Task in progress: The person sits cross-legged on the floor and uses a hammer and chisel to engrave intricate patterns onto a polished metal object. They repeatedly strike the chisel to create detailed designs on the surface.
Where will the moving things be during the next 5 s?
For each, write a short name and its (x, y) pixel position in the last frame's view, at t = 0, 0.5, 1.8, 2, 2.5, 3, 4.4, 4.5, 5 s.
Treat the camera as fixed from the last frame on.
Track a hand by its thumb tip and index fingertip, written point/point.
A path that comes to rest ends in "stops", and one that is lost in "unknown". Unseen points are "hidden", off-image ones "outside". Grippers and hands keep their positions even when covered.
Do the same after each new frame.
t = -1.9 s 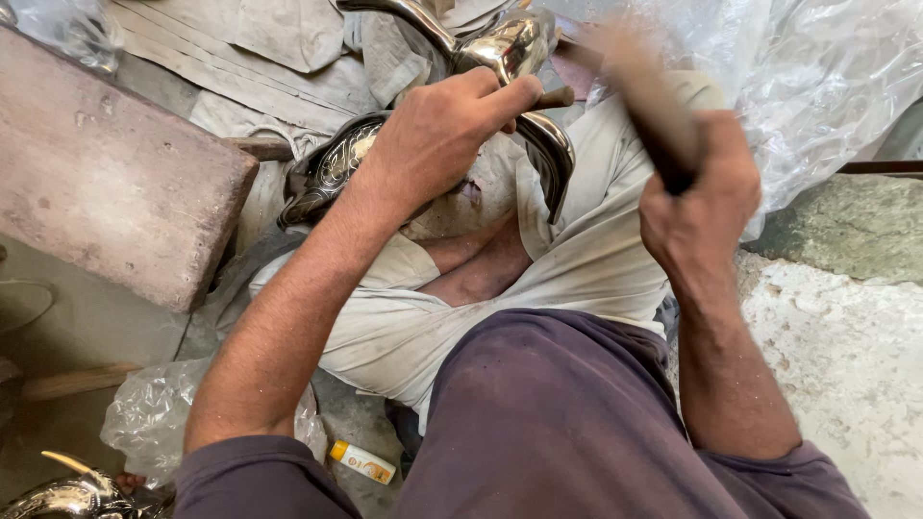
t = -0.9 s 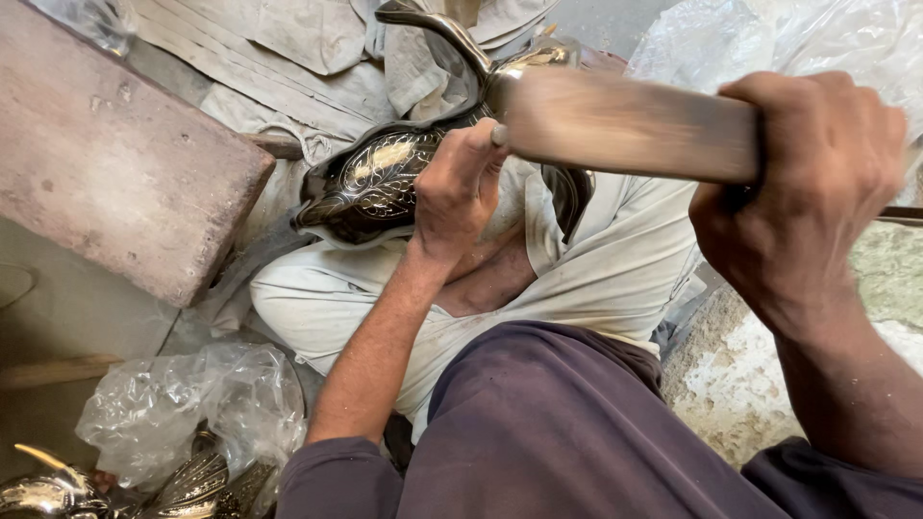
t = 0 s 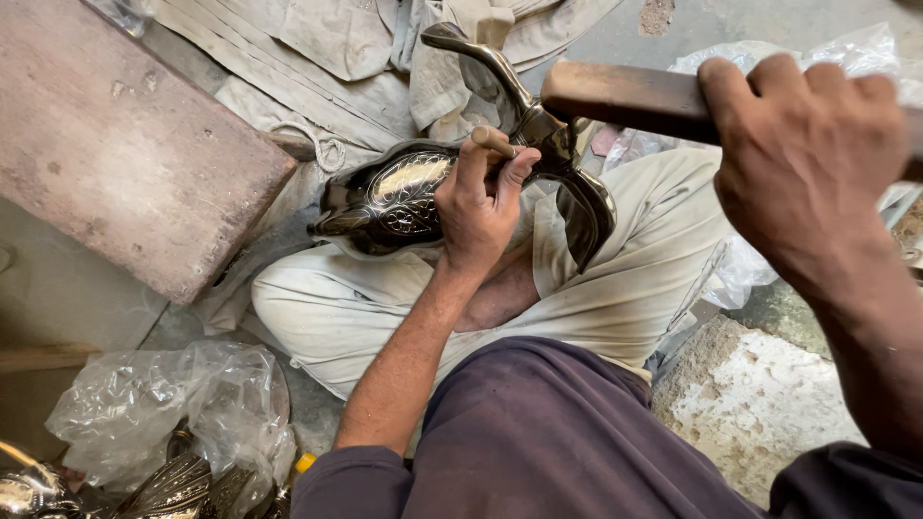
wooden mallet bar: (714, 112) (701, 130) (749, 182) (723, 159) (660, 141) (713, 124) (746, 169) (711, 129) (708, 189)
thin metal chisel: (499, 147) hidden (617, 154) (590, 138) (492, 175) (462, 142) (508, 175) (522, 157) (565, 152)
left hand: (534, 156)/(508, 148) (540, 171)/(530, 146) (574, 172)/(600, 142) (563, 168)/(577, 130) (515, 187)/(492, 177) (495, 161)/(467, 140) (525, 196)/(508, 155) (522, 191)/(523, 149) (540, 181)/(581, 134)
right hand: (738, 109)/(737, 86) (755, 115)/(722, 76) (731, 220)/(758, 179) (755, 190)/(758, 146) (706, 117)/(692, 96) (718, 136)/(690, 82) (746, 153)/(701, 116) (732, 182)/(742, 111) (719, 217)/(726, 156)

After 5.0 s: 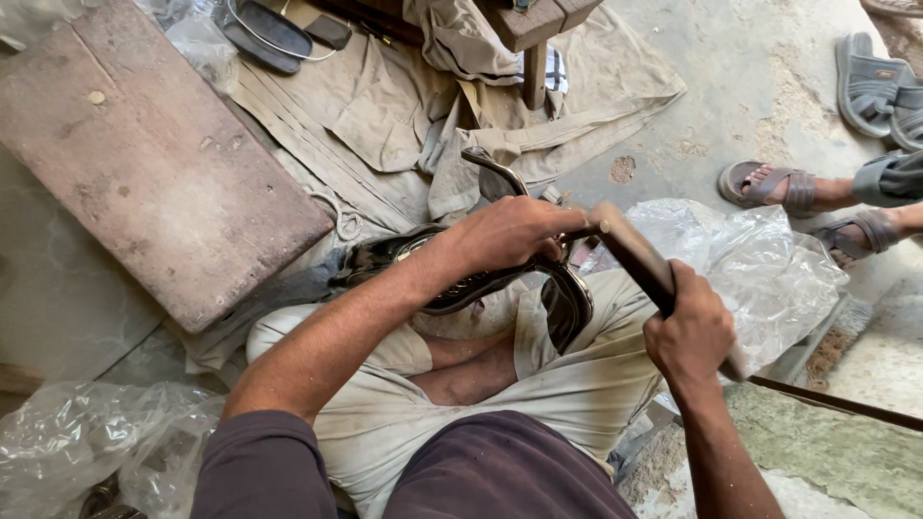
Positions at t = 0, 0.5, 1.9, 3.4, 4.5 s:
wooden mallet bar: (663, 285) (666, 275) (719, 208) (747, 238) (701, 184)
thin metal chisel: (577, 234) (592, 243) (512, 189) (595, 221) (539, 207)
left hand: (553, 253)/(592, 221) (568, 250)/(598, 237) (534, 213)/(520, 201) (551, 226)/(600, 216) (555, 227)/(538, 198)
right hand: (672, 307)/(676, 263) (680, 293)/(686, 263) (694, 201)/(690, 202) (701, 272)/(734, 238) (715, 177)/(706, 171)

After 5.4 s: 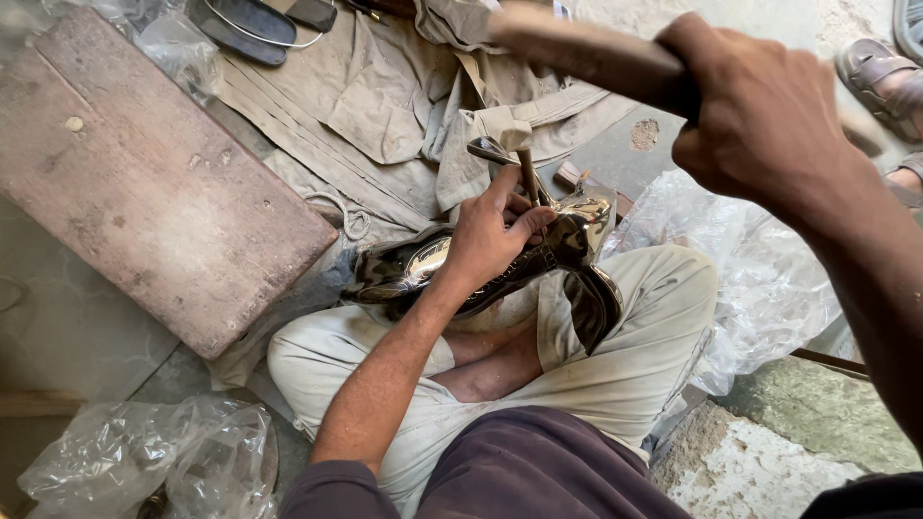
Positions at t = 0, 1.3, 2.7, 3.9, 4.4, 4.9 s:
wooden mallet bar: (671, 79) (724, 152) hidden hidden hidden hidden
thin metal chisel: (529, 180) (569, 176) (641, 371) (590, 320) (567, 322) (566, 322)
dark polished brass elephant: (447, 267) (447, 267) (447, 267) (424, 284) (408, 263) (411, 263)
left hand: (552, 208)/(531, 187) (566, 213)/(565, 171) (605, 384)/(584, 361) (437, 315)/(421, 299) stops
right hand: (704, 112)/(673, 60) (745, 186)/(732, 140) (642, 374)/(615, 360) (565, 309)/(568, 299) (539, 297)/(558, 305) (542, 299)/(552, 306)

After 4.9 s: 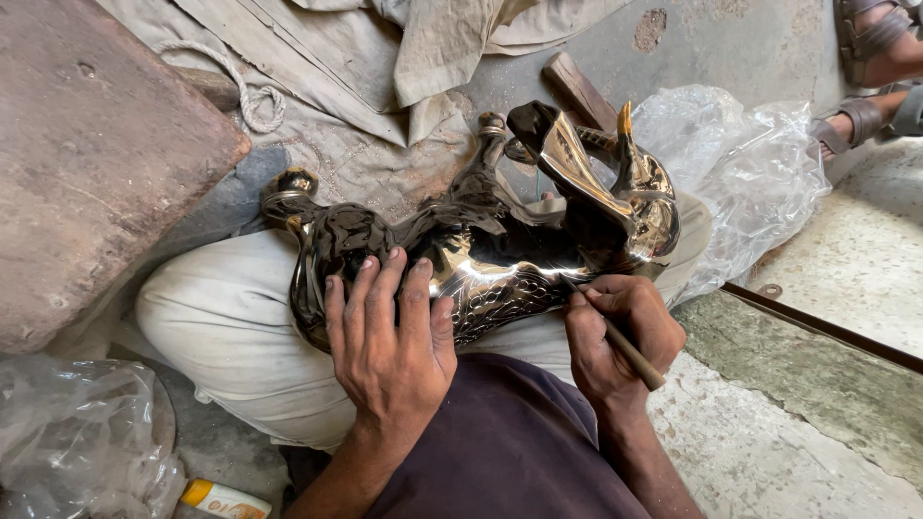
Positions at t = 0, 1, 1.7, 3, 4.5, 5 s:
thin metal chisel: (616, 337) (614, 332) (617, 332) hidden outside (602, 30)
dark polished brass elephant: (476, 267) (477, 266) (483, 268) (460, 157) (506, 137) (408, 64)
left hand: (449, 296)/(421, 261) (451, 295)/(424, 261) (451, 294)/(426, 260) (358, 205)/(355, 194) (370, 293)/(363, 271) (380, 266)/(395, 242)
right hand: (587, 296)/(599, 309) (580, 289)/(594, 298) (586, 289)/(600, 299) (678, 32)/(653, 33) outside outside

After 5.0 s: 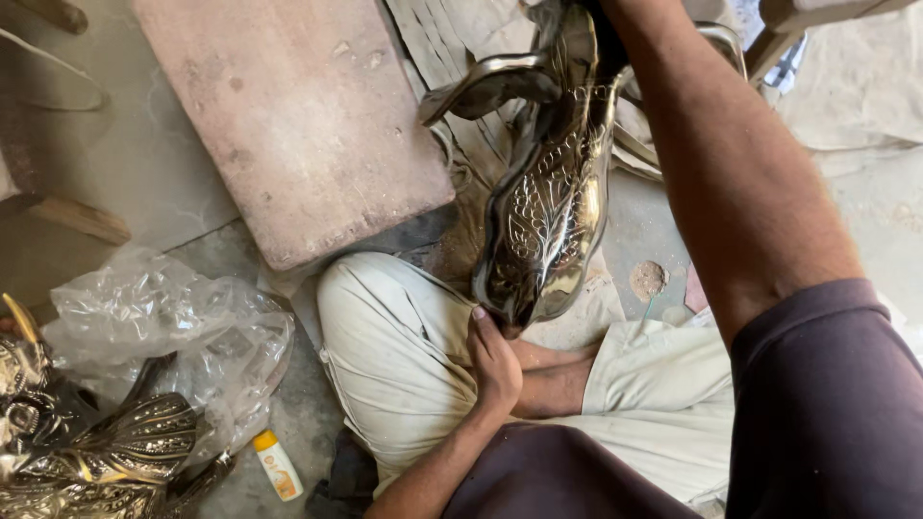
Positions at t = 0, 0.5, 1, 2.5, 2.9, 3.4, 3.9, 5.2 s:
wooden mallet bar: hidden hidden hidden hidden hidden hidden (701, 381) (766, 344)
thin metal chisel: (694, 180) (607, 299) (530, 405) (163, 500) outside outside outside (654, 268)
dark polished brass elephant: (551, 187) (551, 168) (560, 142) stops
left hand: (482, 308)/(497, 301) (495, 293)/(513, 290) (552, 402)/(552, 390) (156, 486)/(140, 492) outside (203, 508)/(195, 517) outside (649, 289)/(658, 255)
right hand: (565, 4)/(568, 31) (658, 32)/(652, 39) (626, 421)/(638, 389) (335, 325)/(346, 318) (329, 337)/(342, 327) (341, 329)/(357, 315) (643, 303)/(664, 304) (767, 356)/(797, 323)

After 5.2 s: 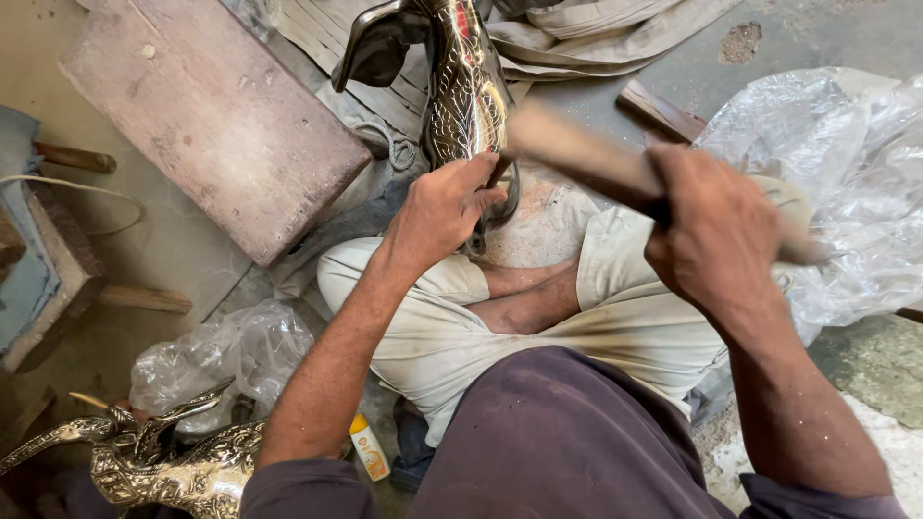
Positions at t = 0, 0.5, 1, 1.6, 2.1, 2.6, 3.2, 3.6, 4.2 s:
wooden mallet bar: (656, 187) (656, 159) (650, 203) (645, 207) (646, 216) (656, 206) (603, 117) (600, 133) (601, 143)
thin metal chisel: (498, 170) (501, 175) (512, 183) (512, 190) (501, 202) (421, 163) (455, 182) (448, 185) (452, 195)
left hand: (504, 192)/(494, 157) (507, 202)/(500, 165) (501, 205)/(504, 173) (504, 210)/(510, 180) (500, 217)/(504, 191) (450, 182)/(441, 165) (473, 203)/(451, 158) (467, 201)/(453, 180) (469, 204)/(452, 189)
right hand: (669, 199)/(669, 150) (670, 213)/(667, 159) (664, 235)/(668, 186) (661, 237)/(673, 202) (669, 240)/(665, 203) (676, 261)/(682, 207) (629, 174)/(627, 118) (592, 133)/(577, 102) (574, 136)/(569, 113)

